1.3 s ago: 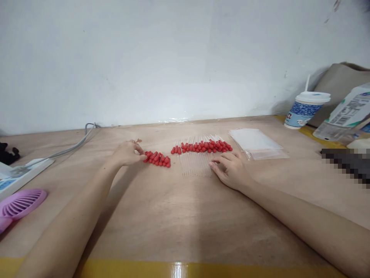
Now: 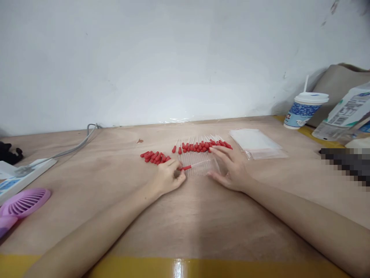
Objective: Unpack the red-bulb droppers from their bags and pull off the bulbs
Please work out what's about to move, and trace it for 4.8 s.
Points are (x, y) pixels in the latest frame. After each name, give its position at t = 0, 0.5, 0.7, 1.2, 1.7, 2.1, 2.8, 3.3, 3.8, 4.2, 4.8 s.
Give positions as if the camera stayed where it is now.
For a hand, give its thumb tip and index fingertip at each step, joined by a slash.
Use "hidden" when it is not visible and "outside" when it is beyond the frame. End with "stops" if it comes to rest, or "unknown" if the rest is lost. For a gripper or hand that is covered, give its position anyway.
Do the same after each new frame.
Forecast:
red dropper bulb: (186, 168) (190, 173) (190, 174) (192, 177) (193, 181) (176, 164) (151, 150) hidden hidden hidden hidden
clear dropper tube: (201, 163) (200, 173) (199, 174) (199, 177) (199, 179) (212, 159) (211, 160) hidden hidden hidden hidden
red dropper bulb: (174, 149) (174, 149) (174, 149) (174, 149) (174, 149) (174, 149) (174, 149) (174, 149) (171, 141) (188, 171) (193, 171)
clear dropper tube: hidden hidden hidden hidden hidden hidden (176, 140) (176, 140) (175, 131) (200, 165) (201, 171)
left hand: (182, 170)/(182, 172) (193, 179)/(194, 166) (195, 177)/(199, 173) (196, 180)/(200, 176) (194, 182)/(197, 179) (175, 165)/(177, 161) (152, 152)/(150, 148) (162, 149)/(161, 149) (172, 144)/(168, 147) (186, 174)/(185, 173) (196, 178)/(198, 164)
right hand: (210, 172)/(210, 150) (206, 173)/(202, 172) (204, 176)/(200, 174) (203, 180)/(199, 179) (205, 182)/(202, 182) (220, 163)/(218, 162) (209, 166)/(210, 161) (214, 159)/(213, 158) (220, 153)/(216, 155) (210, 177)/(205, 160) (205, 174)/(202, 173)

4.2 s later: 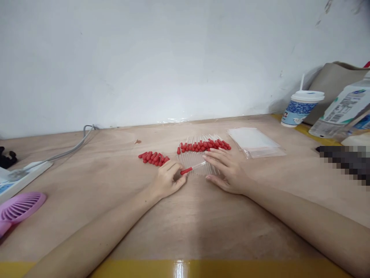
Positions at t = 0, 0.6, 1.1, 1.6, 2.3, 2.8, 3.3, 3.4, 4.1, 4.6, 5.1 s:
red dropper bulb: (186, 171) (192, 171) (193, 176) (194, 181) (157, 157) (141, 146) (138, 150) hidden hidden hidden hidden
clear dropper tube: (199, 164) (200, 171) (198, 175) (198, 180) (210, 170) (213, 155) (211, 161) hidden hidden hidden hidden
red dropper bulb: (179, 151) (179, 151) (179, 151) (179, 151) (179, 151) (179, 151) (179, 151) (179, 151) (179, 150) (169, 145) (168, 159)
clear dropper tube: hidden hidden hidden hidden hidden hidden hidden hidden hidden (176, 131) (175, 146)
left hand: (185, 174)/(184, 173) (195, 178)/(197, 164) (195, 179)/(199, 176) (193, 181)/(197, 179) (180, 175)/(183, 174) (143, 149)/(143, 146) (145, 145)/(144, 147) (151, 146)/(150, 147) (182, 152)/(175, 154) (166, 149)/(165, 150) (165, 163)/(165, 163)
right hand: (209, 177)/(203, 159) (204, 173)/(201, 172) (202, 178)/(198, 177) (203, 182)/(201, 183) (216, 174)/(211, 172) (219, 158)/(214, 154) (214, 161)/(211, 159) (211, 164)/(210, 160) (209, 166)/(209, 158) (209, 167)/(209, 157) (209, 166)/(208, 154)

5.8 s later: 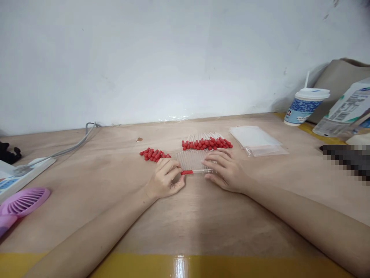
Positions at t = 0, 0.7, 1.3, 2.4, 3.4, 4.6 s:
red dropper bulb: (186, 172) (191, 176) (195, 179) (179, 173) (177, 174) hidden
clear dropper tube: (202, 171) (199, 174) (201, 178) (215, 157) (213, 160) hidden
left hand: (183, 176)/(183, 173) (196, 178)/(201, 171) (196, 181)/(198, 176) (185, 174)/(178, 178) (183, 176)/(176, 178) (219, 139)/(210, 143)
right hand: (208, 176)/(203, 165) (204, 176)/(199, 173) (207, 181)/(204, 181) (220, 160)/(215, 159) (213, 158)/(214, 163) (226, 153)/(226, 154)

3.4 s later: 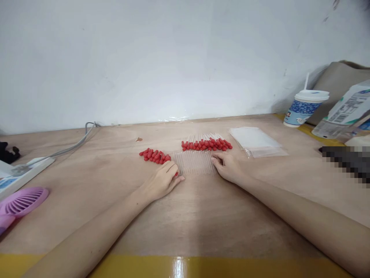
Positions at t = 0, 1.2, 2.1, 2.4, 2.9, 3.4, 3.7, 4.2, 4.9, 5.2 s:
red dropper bulb: hidden (211, 140) (187, 169) (187, 170) hidden hidden hidden (191, 178) (190, 179) (176, 165)
clear dropper tube: hidden hidden (202, 169) (198, 170) (199, 172) (199, 176) (198, 176) (197, 177) (200, 179) (213, 162)
left hand: (182, 176)/(176, 178) (219, 140)/(209, 143) (182, 173)/(181, 171) (189, 176)/(189, 162) (197, 176)/(200, 169) (195, 178)/(198, 174) (193, 179)/(196, 177) (191, 180)/(194, 179) (192, 183)/(194, 180) (177, 168)/(179, 166)
right hand: (213, 158)/(214, 163) (226, 154)/(225, 154) (203, 170)/(200, 159) (202, 171)/(200, 170) (202, 172)/(197, 171) (203, 177)/(200, 179) (203, 178)/(200, 180) (204, 179)/(202, 180) (208, 181)/(204, 180) (218, 163)/(215, 162)

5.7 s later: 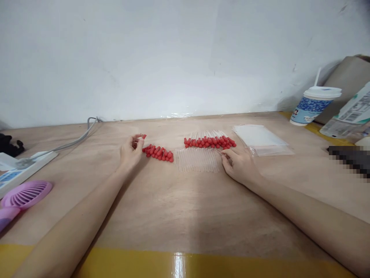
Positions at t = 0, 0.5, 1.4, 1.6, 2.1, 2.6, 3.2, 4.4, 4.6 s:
red dropper bulb: (143, 137) (139, 144) hidden hidden hidden hidden hidden hidden hidden
clear dropper tube: (220, 152) (216, 160) hidden hidden hidden hidden hidden hidden hidden
red dropper bulb: (186, 144) (186, 144) (186, 144) (186, 143) (175, 134) (192, 168) hidden (196, 175) (195, 177)
clear dropper tube: hidden hidden hidden hidden (184, 124) (203, 168) (202, 171) (202, 174) (202, 176)
left hand: (142, 139)/(141, 135) (148, 141)/(146, 143) (183, 139)/(180, 141) (186, 139)/(181, 141) (177, 135)/(175, 134) (192, 171)/(194, 168) (200, 174)/(204, 167) (197, 176)/(200, 173) (196, 178)/(199, 175)
right hand: (224, 156)/(222, 155) (214, 163)/(218, 159) (220, 156)/(221, 157) (223, 153)/(222, 154) (223, 153)/(222, 145) (207, 172)/(203, 163) (205, 174)/(201, 168) (208, 177)/(206, 177) (210, 178)/(208, 179)

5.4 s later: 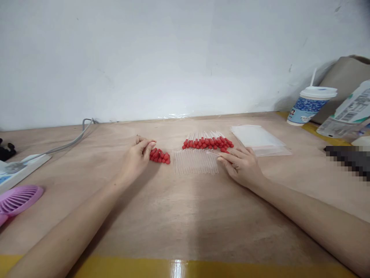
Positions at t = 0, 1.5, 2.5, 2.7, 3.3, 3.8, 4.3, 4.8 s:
red dropper bulb: (184, 147) (185, 146) (180, 143) (183, 161) (192, 172) (194, 175) (195, 178) (191, 177)
clear dropper tube: hidden hidden (189, 132) (200, 152) (203, 172) (201, 173) (201, 177) (204, 177)
left hand: (152, 144)/(156, 143) (187, 141)/(180, 142) (181, 144)/(177, 147) (183, 163)/(179, 164) (193, 177)/(191, 171) (199, 176)/(202, 170) (197, 180)/(199, 176) (193, 179)/(194, 175)
right hand: (222, 158)/(221, 156) (215, 165)/(215, 158) (221, 157)/(221, 144) (218, 164)/(218, 143) (208, 174)/(203, 171) (205, 176)/(198, 171) (208, 179)/(203, 180) (216, 177)/(210, 177)

